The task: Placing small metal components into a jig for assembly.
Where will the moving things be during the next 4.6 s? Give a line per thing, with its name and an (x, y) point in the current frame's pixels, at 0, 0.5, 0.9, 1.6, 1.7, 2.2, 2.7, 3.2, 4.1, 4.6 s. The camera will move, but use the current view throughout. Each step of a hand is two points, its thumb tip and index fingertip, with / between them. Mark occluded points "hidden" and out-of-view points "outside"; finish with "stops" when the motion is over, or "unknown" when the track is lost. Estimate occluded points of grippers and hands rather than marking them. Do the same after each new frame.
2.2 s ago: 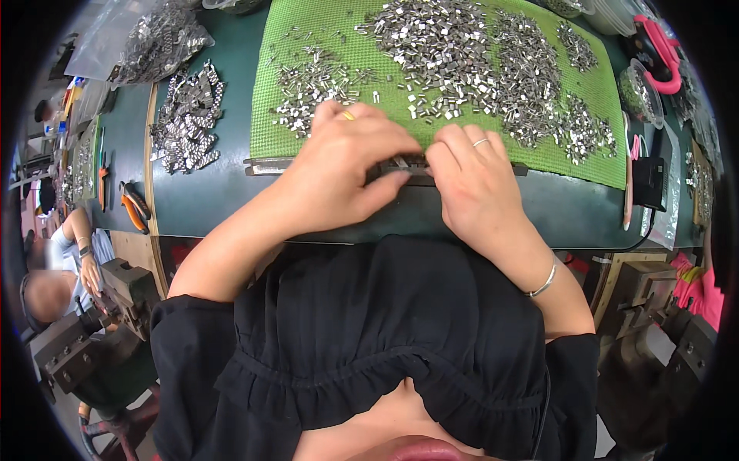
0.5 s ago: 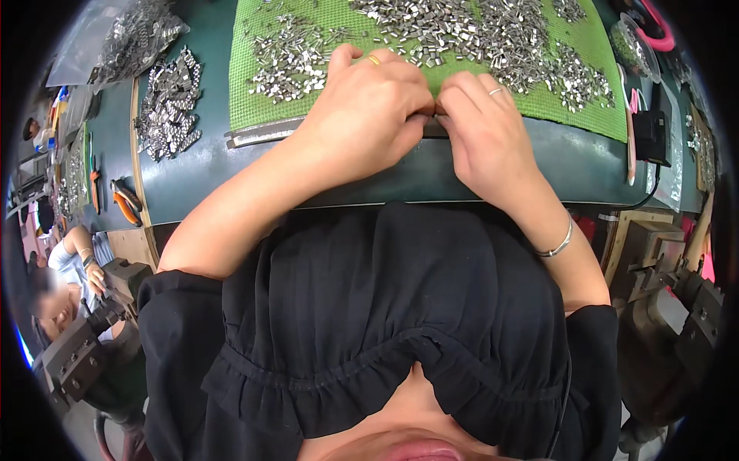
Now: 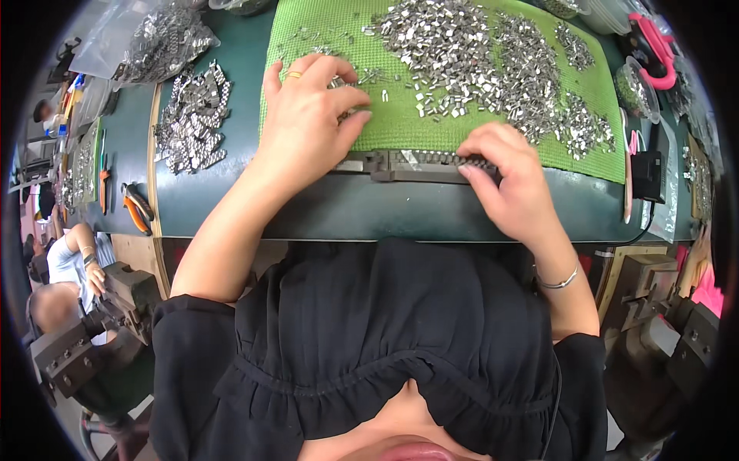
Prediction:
left hand: (358, 115)/(358, 106) (376, 122)/(377, 117) (376, 100)/(384, 91) (389, 123)/(393, 116) (426, 149)/(429, 143) (432, 173)/(439, 156) (426, 162)/(429, 156) (428, 160)/(426, 157) (422, 168)/(426, 162) (420, 170)/(422, 157)
right hand: (468, 169)/(467, 155) (471, 181)/(469, 156) (472, 176)/(473, 151) (504, 179)/(510, 158) (508, 181)/(515, 160) (507, 180)/(513, 162) (514, 183)/(522, 164) (527, 187)/(534, 166) (521, 189)/(529, 169) (522, 188)/(529, 168)

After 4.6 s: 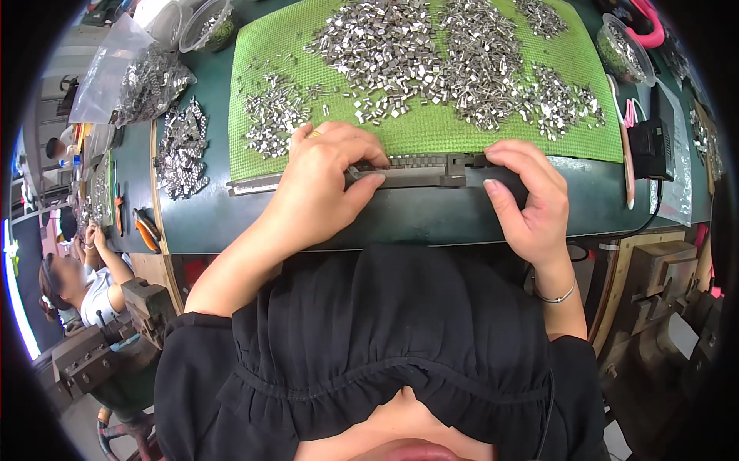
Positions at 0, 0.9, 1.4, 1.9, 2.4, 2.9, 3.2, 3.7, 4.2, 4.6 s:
left hand: (373, 176)/(372, 163) (517, 109)/(516, 108) (502, 131)/(499, 124) (500, 128)/(496, 126) (403, 166)/(402, 160) (394, 165)/(411, 146) (521, 159)/(548, 121) (503, 178)/(518, 140) (572, 115)/(573, 113) (568, 141)/(567, 135)
right hand: (488, 182)/(492, 158) (541, 149)/(544, 137) (540, 131)/(534, 127) (527, 142)/(528, 143) (451, 169)/(450, 164) (442, 164)/(439, 155) (593, 148)/(595, 136) (599, 132)/(591, 127) (596, 139)/(594, 136) (595, 155)/(591, 148)

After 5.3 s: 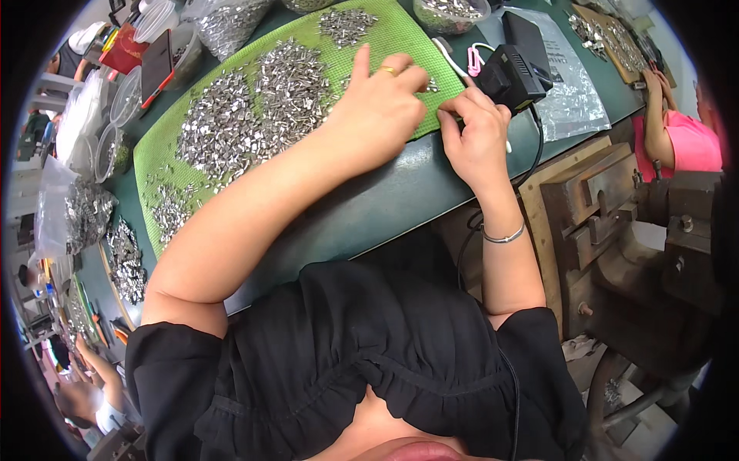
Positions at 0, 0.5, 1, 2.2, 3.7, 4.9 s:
left hand: (404, 115)/(406, 115) (252, 197)/(248, 189) (276, 221)/(275, 215) (209, 219)/(210, 204) (245, 227)/(244, 228) (247, 220)/(242, 215)
right hand: (441, 113)/(441, 113) (438, 107)/(436, 104) (309, 203)/(302, 203) (289, 213)/(276, 193) (268, 191)/(267, 193) (266, 187)/(267, 185)

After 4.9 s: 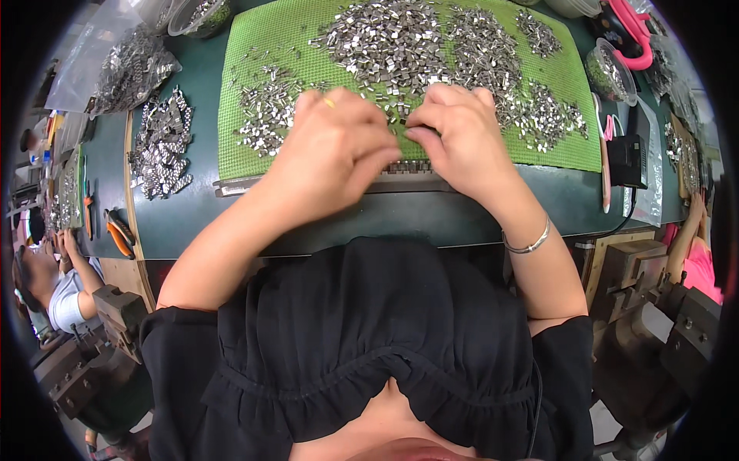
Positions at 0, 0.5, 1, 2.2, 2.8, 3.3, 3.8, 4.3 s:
left hand: (387, 157)/(385, 149) (392, 158)/(393, 157) (387, 164)/(383, 160) (391, 159)/(394, 155) (380, 193)/(402, 161) (365, 188)/(378, 166) (367, 125)/(364, 118) (370, 168)/(363, 164)
right hand: (413, 133)/(414, 131) (424, 165)/(427, 157) (415, 167)/(420, 162) (435, 129)/(437, 130) (438, 185)/(434, 159) (415, 184)/(415, 161) (406, 197)/(403, 163) (435, 137)/(428, 123)

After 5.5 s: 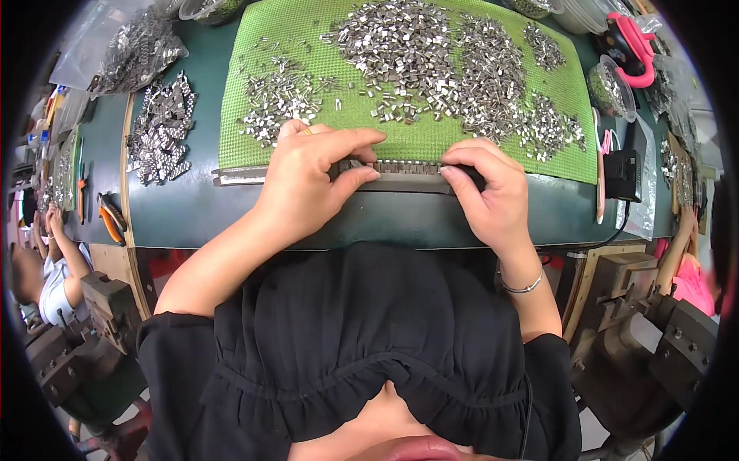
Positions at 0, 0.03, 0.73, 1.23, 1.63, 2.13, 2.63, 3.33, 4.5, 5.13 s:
slotted metal assembly jig: (395, 177) (395, 177) (360, 174) (459, 173) (416, 183) (395, 183) stops
left hand: (368, 173)/(377, 147) (368, 174)/(378, 145) (255, 190)/(231, 163) (440, 219)/(428, 180) (394, 205)/(395, 174) (455, 158)/(486, 119) (411, 165)/(425, 154) (416, 145)/(423, 138) (420, 185)/(425, 182) (443, 129)/(452, 123)
right hand: (445, 172)/(448, 161) (444, 171)/(448, 160) (484, 177)/(486, 161) (490, 163)/(489, 151) (448, 195)/(454, 190) (496, 156)/(503, 150) (489, 151)/(498, 158) (497, 155)/(500, 156) (503, 157)/(509, 163) (491, 178)/(495, 177)

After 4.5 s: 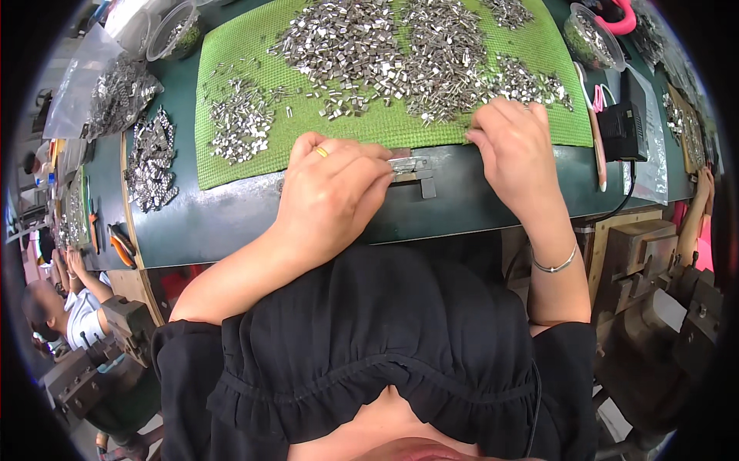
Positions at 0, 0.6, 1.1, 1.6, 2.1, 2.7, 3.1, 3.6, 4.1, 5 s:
left hand: (381, 176)/(383, 173) (401, 114)/(409, 105) (386, 124)/(383, 120) (368, 172)/(366, 167) (374, 177)/(375, 168) (264, 127)/(265, 109) (296, 111)/(298, 101) (294, 146)/(293, 136) (326, 180)/(330, 175) (320, 188)/(308, 134)
right hand: (474, 131)/(482, 137) (460, 156)/(463, 154) (404, 171)/(407, 170) (409, 179)/(413, 172) (430, 195)/(419, 152) (515, 30)/(501, 17) (516, 18)/(514, 13) (419, 165)/(420, 165) (420, 170)/(419, 168) (338, 92)/(324, 84)

